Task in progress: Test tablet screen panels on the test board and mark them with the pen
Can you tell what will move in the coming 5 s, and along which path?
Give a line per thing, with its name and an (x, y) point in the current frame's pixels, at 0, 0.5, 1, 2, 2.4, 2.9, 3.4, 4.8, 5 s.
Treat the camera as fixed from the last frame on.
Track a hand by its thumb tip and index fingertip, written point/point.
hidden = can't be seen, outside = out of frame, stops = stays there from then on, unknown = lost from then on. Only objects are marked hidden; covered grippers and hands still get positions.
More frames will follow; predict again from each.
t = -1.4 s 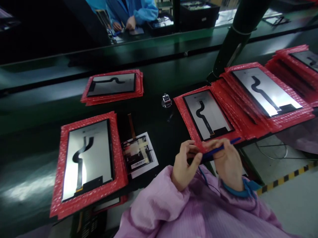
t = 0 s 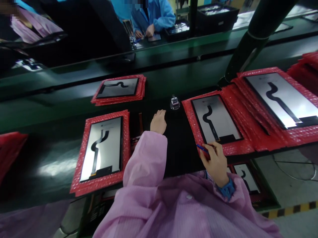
tablet screen panel with black flex cable: (216, 120) (216, 120) (216, 120) (178, 133) (175, 132) stops
red bubble-wrap sleeve: (217, 124) (217, 124) (217, 124) (179, 139) (175, 138) stops
blue pen: (202, 148) (205, 149) (205, 156) (202, 150) (200, 152) (184, 176) (176, 149) (233, 133) (232, 133)
blue pen cap: hidden hidden hidden hidden hidden (182, 189) (162, 170) (163, 177) (163, 177)
left hand: (161, 118)/(165, 111) (162, 123)/(157, 121) (182, 130)/(180, 127) (168, 161)/(160, 149) (169, 164)/(168, 155) (183, 194)/(184, 198) (162, 173)/(165, 173) (166, 175)/(165, 175) (167, 175)/(165, 174)
right hand: (202, 150)/(203, 145) (204, 150)/(204, 148) (206, 155)/(202, 153) (196, 149)/(197, 154) (200, 150)/(198, 148) (178, 172)/(185, 187) (176, 144)/(178, 147) (222, 128)/(226, 137) (221, 128)/(225, 137)

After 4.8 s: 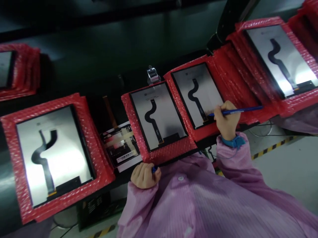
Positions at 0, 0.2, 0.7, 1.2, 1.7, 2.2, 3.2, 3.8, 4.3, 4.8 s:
blue pen: (236, 111) (234, 111) (247, 125) (195, 151) (188, 137) hidden hidden hidden hidden hidden
blue pen cap: (154, 171) (154, 170) (152, 166) (176, 166) (163, 153) hidden hidden hidden hidden hidden
orange test board flex cable: (110, 111) (110, 111) (110, 111) (110, 111) (110, 111) (110, 111) (110, 111) (110, 111) (110, 111) (104, 100)
left hand: (157, 168)/(156, 167) (158, 167)/(156, 166) (155, 164)/(156, 154) (176, 175)/(182, 166) (161, 172)/(162, 152) (105, 134)/(113, 127) (110, 162)/(75, 149) (95, 172)/(67, 163) (95, 171)/(80, 158) (114, 115)/(106, 99)
right hand: (217, 105)/(221, 115) (215, 106)/(219, 116) (223, 118)/(218, 125) (173, 152)/(176, 162) (158, 137)/(162, 150) (184, 58)/(185, 55) (151, 120)/(148, 101) (150, 122)/(148, 101) (150, 120)/(146, 103) (149, 119)/(135, 101)

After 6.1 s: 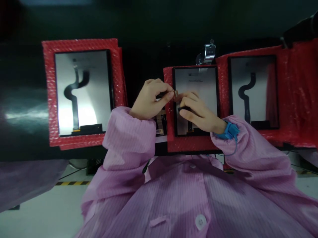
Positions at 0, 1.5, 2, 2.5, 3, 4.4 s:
orange test board flex cable: (174, 95) (176, 102) (176, 101) (177, 101) (177, 102) (157, 93)
left hand: (172, 92)/(172, 98) (173, 101)/(172, 108) (174, 101)/(173, 107) (175, 102)/(173, 108) (177, 102)/(175, 106) (161, 135)/(169, 124)
right hand: (181, 110)/(184, 115) (181, 100)/(183, 105) (181, 100)/(183, 106) (181, 100)/(183, 106) (181, 101)/(182, 107) (211, 133)/(215, 117)

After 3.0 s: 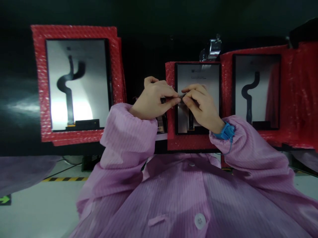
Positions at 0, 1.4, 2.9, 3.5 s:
tablet screen panel with black flex cable: (198, 99) (200, 101) (203, 101) (161, 95)
orange test board flex cable: (179, 99) (158, 88) (158, 88) hidden
left hand: (180, 99)/(177, 103) (161, 132)/(169, 121) (175, 135)/(182, 121) (140, 92)/(151, 77)
right hand: (184, 98)/(185, 104) (213, 132)/(218, 116) (217, 128)/(222, 114) (177, 134)/(177, 109)

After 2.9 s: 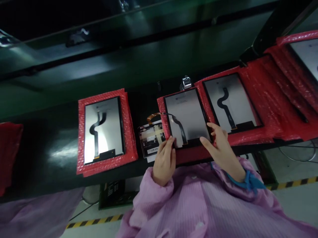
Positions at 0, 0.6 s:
tablet screen panel with black flex cable: (187, 118) (152, 123)
left hand: (173, 150)/(175, 137) (137, 125)/(144, 114)
right hand: (202, 137)/(206, 125) (166, 148)/(166, 129)

